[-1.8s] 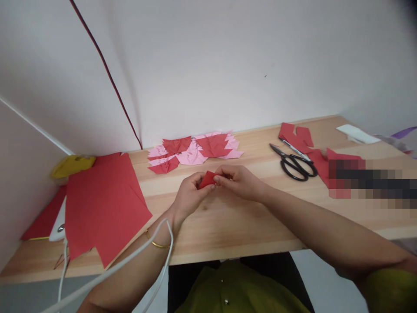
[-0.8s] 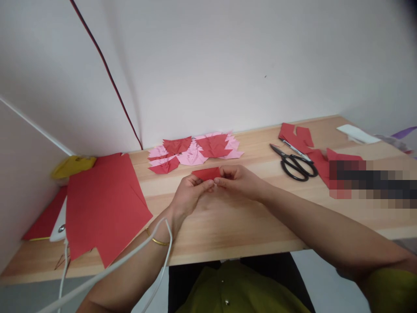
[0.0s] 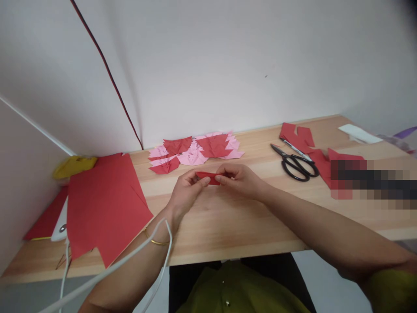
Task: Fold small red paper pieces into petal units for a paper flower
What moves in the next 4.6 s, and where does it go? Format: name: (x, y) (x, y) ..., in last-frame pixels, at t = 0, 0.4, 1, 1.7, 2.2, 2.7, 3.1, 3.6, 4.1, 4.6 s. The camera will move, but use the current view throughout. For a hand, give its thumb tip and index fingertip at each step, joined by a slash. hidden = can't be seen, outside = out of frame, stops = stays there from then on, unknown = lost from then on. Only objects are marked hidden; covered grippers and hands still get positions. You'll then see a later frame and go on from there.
small folded red paper piece: (209, 177) (211, 180) (214, 188) (218, 190) stops
left hand: (210, 179)/(209, 177) (205, 176)/(204, 179) (206, 190)/(210, 186) (218, 201)/(219, 200) (218, 200)/(218, 196) (220, 200)/(225, 192) (220, 203)/(225, 194) (220, 206)/(225, 196) stops
right hand: (217, 178)/(219, 182) (218, 178)/(221, 183) (219, 183)/(218, 185) (220, 180)/(218, 182) (221, 190)/(223, 184) (224, 190)/(224, 184) (224, 184)/(225, 183) stops

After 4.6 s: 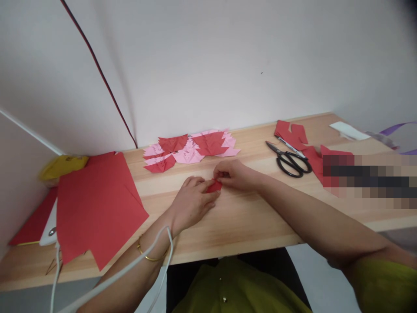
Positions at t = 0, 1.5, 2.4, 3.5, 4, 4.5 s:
small folded red paper piece: (214, 186) (215, 187) (212, 192) (212, 182) (210, 177) (209, 178)
left hand: (215, 203)/(220, 196) (213, 196)/(216, 192) (211, 188)/(210, 186) (213, 171)/(212, 177) (212, 169)/(211, 171) (211, 167)/(208, 171)
right hand: (221, 180)/(217, 181) (221, 180)/(217, 182) (220, 186)/(223, 188) (215, 173)/(220, 176) (216, 171)/(218, 174) (215, 176)/(219, 183)

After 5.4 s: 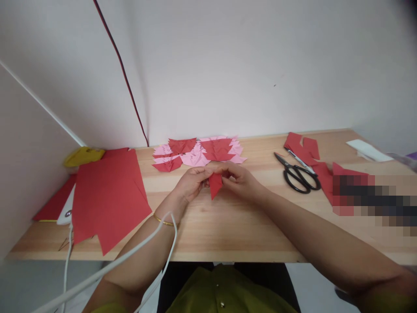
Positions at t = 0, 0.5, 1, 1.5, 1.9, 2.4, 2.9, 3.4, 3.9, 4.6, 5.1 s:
small folded red paper piece: (215, 183) (220, 181) (220, 174) (221, 170) (215, 169) (215, 170) (215, 168) (214, 172) (215, 171) (215, 172) (213, 170)
left hand: (215, 171)/(217, 173) (213, 169)/(216, 175) (221, 179)/(220, 178) (228, 180)/(228, 170) (217, 171)/(216, 169) (218, 173)/(218, 170) (215, 168)/(217, 165) (214, 172)/(210, 165) (217, 178)/(216, 169) (217, 178)/(216, 169) (217, 179)/(216, 174)
right hand: (222, 178)/(216, 175) (224, 174)/(222, 173) (223, 170)/(223, 173) (222, 176)/(222, 172) (225, 171)/(226, 164) (225, 171)/(225, 169) (224, 172)/(223, 175) (220, 180)/(215, 177) (220, 180)/(217, 178) (218, 178)/(221, 179) (220, 179)/(221, 176)

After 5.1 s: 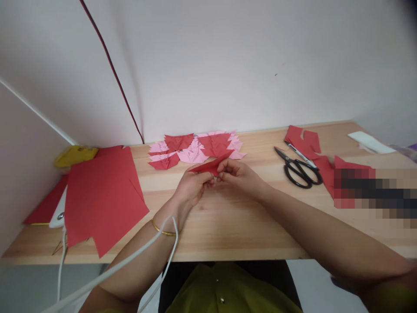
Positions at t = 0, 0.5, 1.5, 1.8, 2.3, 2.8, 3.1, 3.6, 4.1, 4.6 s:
small folded red paper piece: (211, 167) (208, 169) (215, 176) (216, 175) (217, 175) (213, 176) (214, 169) stops
left hand: (216, 176)/(215, 171) (215, 173)/(218, 166) (216, 171)/(221, 171) (221, 173)/(221, 172) (220, 171)/(220, 170) (221, 174)/(218, 177) (224, 178)/(221, 176) (219, 169)/(220, 172) (226, 178)/(222, 178) (230, 181)/(229, 179)
right hand: (219, 176)/(220, 173) (221, 174)/(221, 176) (223, 174)/(225, 177) (222, 173)/(224, 175) (225, 173)/(220, 175) (224, 177)/(222, 179) (227, 172)/(228, 173) (225, 170)/(227, 172) stops

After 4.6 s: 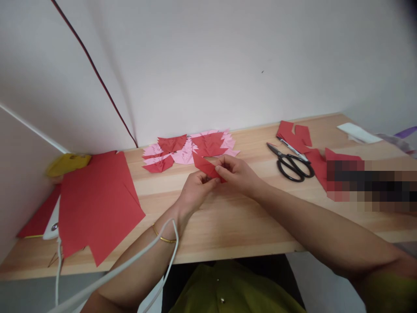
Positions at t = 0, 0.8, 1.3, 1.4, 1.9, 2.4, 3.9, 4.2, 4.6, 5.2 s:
small folded red paper piece: (208, 169) (208, 169) (205, 172) (206, 173) (205, 173) (207, 171) (213, 184) (215, 185) stops
left hand: (224, 180)/(223, 178) (215, 172)/(212, 172) (213, 172)/(211, 172) (214, 173)/(211, 173) (208, 168)/(204, 171) (210, 170)/(207, 170) (206, 176)/(211, 175) (212, 184)/(218, 185) (213, 185)/(218, 186) (208, 185)/(215, 186)
right hand: (216, 170)/(220, 171) (216, 170)/(220, 172) (217, 175)/(219, 177) (216, 176)/(219, 178) (217, 175)/(217, 176) (216, 174)/(217, 175) (221, 179)/(221, 183) (221, 179)/(220, 181) (220, 184)/(220, 185) (227, 185)/(227, 186)

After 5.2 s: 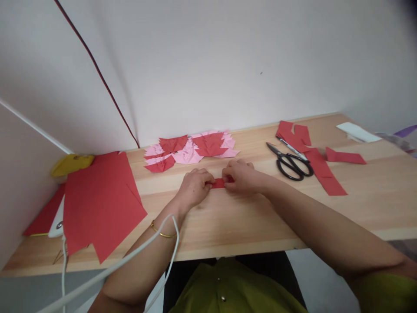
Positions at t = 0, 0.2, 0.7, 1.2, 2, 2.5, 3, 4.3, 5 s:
small folded red paper piece: (218, 183) (219, 183) (218, 182) (218, 182) (214, 183) (212, 182) (210, 170) (206, 169) (203, 168)
left hand: (208, 185)/(215, 185) (206, 185)/(216, 184) (212, 186)/(214, 188) (209, 186)/(215, 183) (208, 187)/(207, 185) (209, 184)/(208, 184) (212, 171)/(211, 169) stops
right hand: (227, 184)/(227, 185) (233, 184)/(233, 185) (220, 185)/(222, 183) (229, 185)/(229, 185) (219, 184)/(220, 180) (218, 183)/(220, 181) (217, 170)/(220, 170) (217, 169)/(217, 171) (215, 169)/(217, 168)

